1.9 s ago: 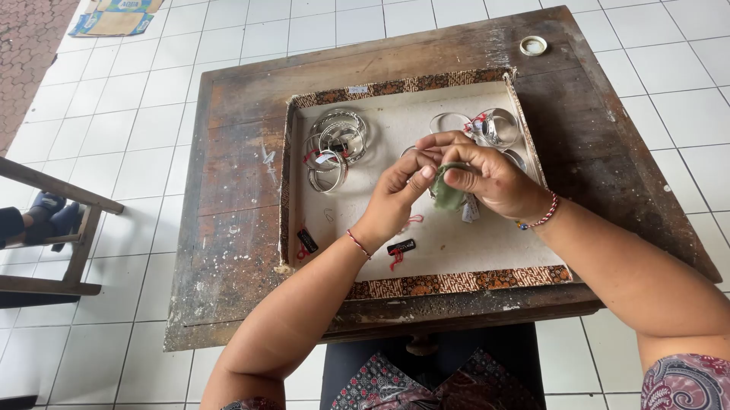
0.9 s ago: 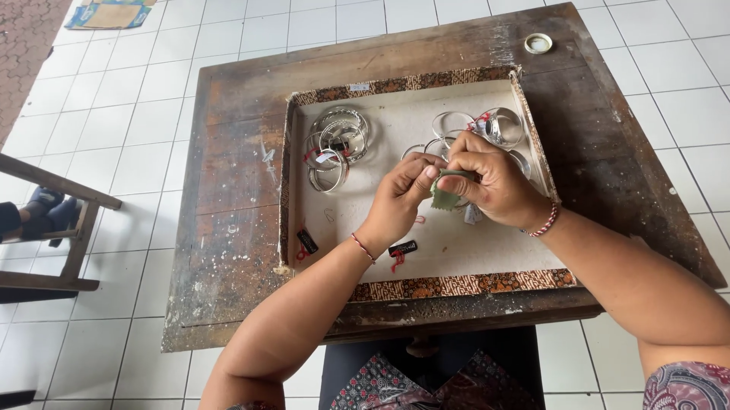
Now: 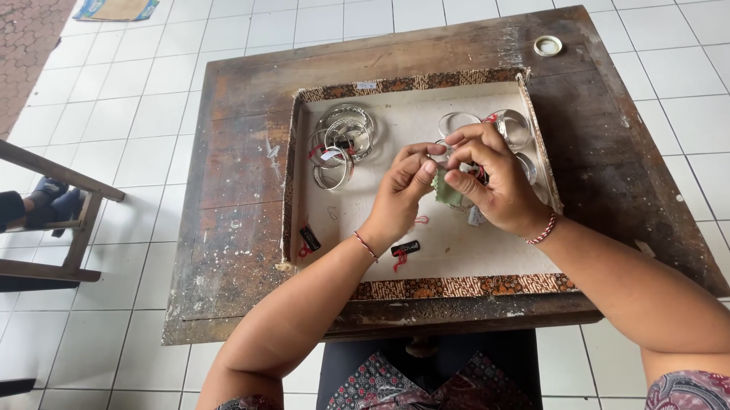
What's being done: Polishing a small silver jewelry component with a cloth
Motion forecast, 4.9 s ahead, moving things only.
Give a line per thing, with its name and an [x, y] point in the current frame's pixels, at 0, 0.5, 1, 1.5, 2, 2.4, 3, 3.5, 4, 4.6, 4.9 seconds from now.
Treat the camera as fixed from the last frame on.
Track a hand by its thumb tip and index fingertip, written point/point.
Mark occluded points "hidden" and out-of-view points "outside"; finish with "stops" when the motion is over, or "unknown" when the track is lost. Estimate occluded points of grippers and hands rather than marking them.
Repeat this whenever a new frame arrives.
left hand: [435, 165]/[430, 189] [437, 170]/[436, 180] [435, 165]/[432, 180] [439, 171]/[439, 184] [437, 164]/[436, 184] [441, 168]/[443, 182] [423, 160]/[430, 176] [437, 165]/[438, 173] [437, 167]/[444, 179] [424, 154]/[432, 165] [435, 165]/[437, 180]
right hand: [445, 174]/[453, 168] [445, 173]/[450, 176] [445, 179]/[455, 180] [444, 178]/[451, 184] [445, 181]/[455, 181] [444, 179]/[455, 181] [451, 181]/[460, 180] [448, 182]/[458, 181] [443, 184]/[453, 182] stops

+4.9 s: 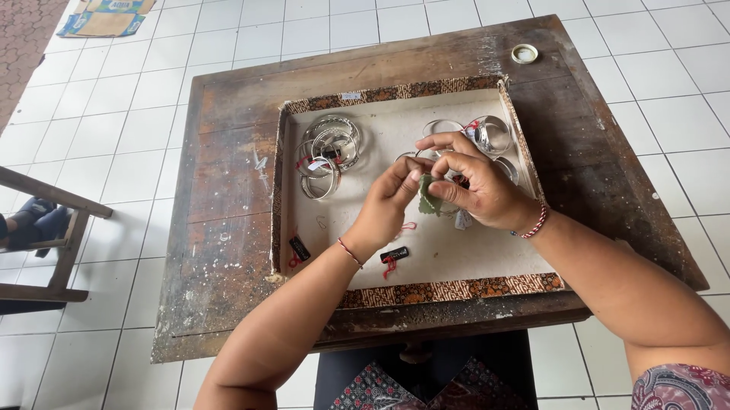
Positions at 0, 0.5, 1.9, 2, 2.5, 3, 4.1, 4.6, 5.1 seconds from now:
left hand: [423, 170]/[425, 185] [419, 167]/[423, 180] [408, 164]/[421, 172] [403, 158]/[417, 168] [408, 161]/[421, 173] [420, 168]/[423, 181] [418, 166]/[424, 183] [415, 167]/[425, 176] [425, 170]/[425, 183]

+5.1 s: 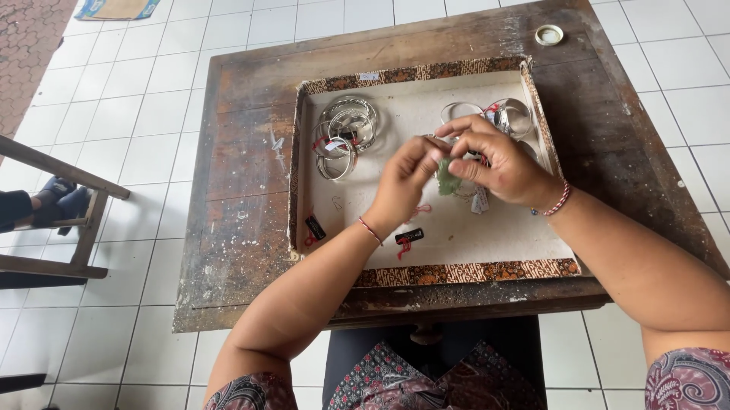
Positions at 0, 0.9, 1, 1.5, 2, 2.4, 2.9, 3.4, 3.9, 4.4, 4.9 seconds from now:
left hand: [443, 152]/[442, 166] [448, 156]/[444, 171] [446, 160]/[442, 172] [438, 151]/[439, 167] [427, 142]/[433, 158] [417, 140]/[426, 149] [434, 148]/[437, 161] [445, 156]/[437, 170] [442, 157]/[437, 169] [438, 145]/[436, 166] [430, 149]/[432, 166]
right hand: [448, 164]/[455, 169] [453, 176]/[464, 173] [452, 176]/[461, 173] [449, 169]/[457, 170] [452, 165]/[457, 165] [453, 165]/[458, 163] [454, 168]/[463, 169] [445, 174]/[456, 175] [445, 179]/[457, 178] [445, 171]/[453, 172] [448, 169]/[453, 171]

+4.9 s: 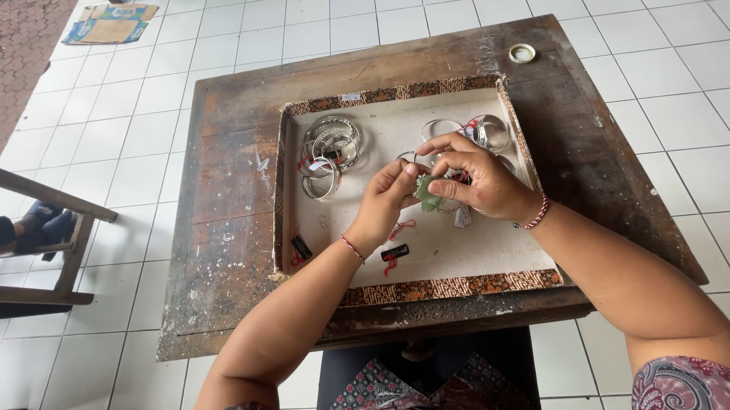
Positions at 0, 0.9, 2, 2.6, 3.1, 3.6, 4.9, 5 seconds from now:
left hand: [412, 166]/[415, 183] [409, 163]/[419, 175] [416, 163]/[427, 175] [415, 164]/[423, 178] [419, 164]/[419, 185] stops

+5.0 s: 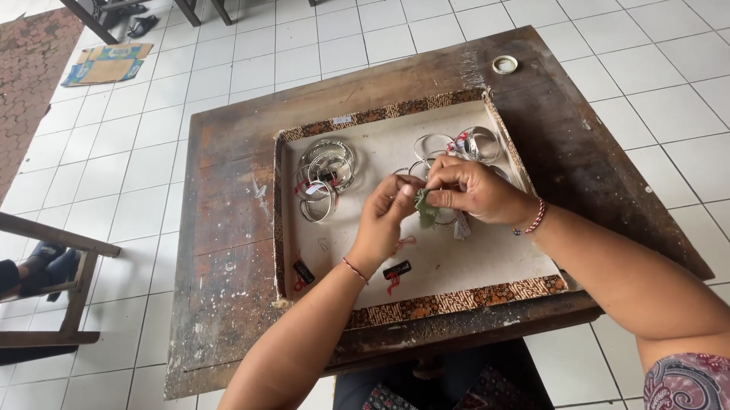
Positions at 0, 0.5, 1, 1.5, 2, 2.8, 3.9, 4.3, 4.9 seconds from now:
green polishing cloth: [425, 208] [430, 215] [432, 211] [428, 230] [426, 233] [422, 239] [424, 234] stops
silver bangle with tag: [416, 188] [416, 195] [415, 194] [412, 212] stops
left hand: [410, 186]/[412, 203] [407, 180]/[426, 184] [401, 178]/[419, 186] [397, 204]/[403, 214] [394, 207]/[399, 222] [413, 219]/[412, 232] [404, 213]/[408, 226] [410, 217]/[409, 230] [400, 209]/[404, 223]
right hand: [423, 197]/[423, 201] [428, 201]/[432, 210] [431, 203]/[439, 208] [424, 217]/[432, 221] [426, 228]/[430, 225] [420, 232]/[426, 233] [424, 225]/[428, 228] [423, 230]/[428, 231] [427, 224]/[430, 224]

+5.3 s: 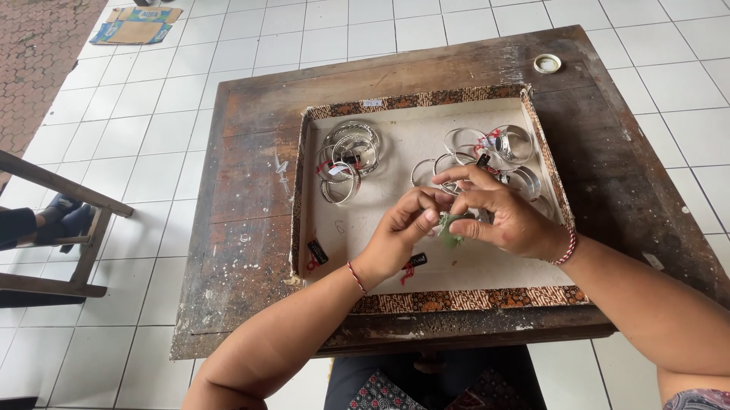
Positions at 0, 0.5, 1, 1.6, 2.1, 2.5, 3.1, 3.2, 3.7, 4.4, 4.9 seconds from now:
left hand: [435, 210]/[433, 224] [438, 210]/[433, 224] [435, 213]/[432, 223] [439, 214]/[437, 220] [426, 201]/[426, 216] [438, 216]/[433, 224] [426, 202]/[428, 217] [419, 199]/[419, 213] [417, 199]/[420, 214] [434, 211]/[430, 225] [435, 213]/[430, 224]

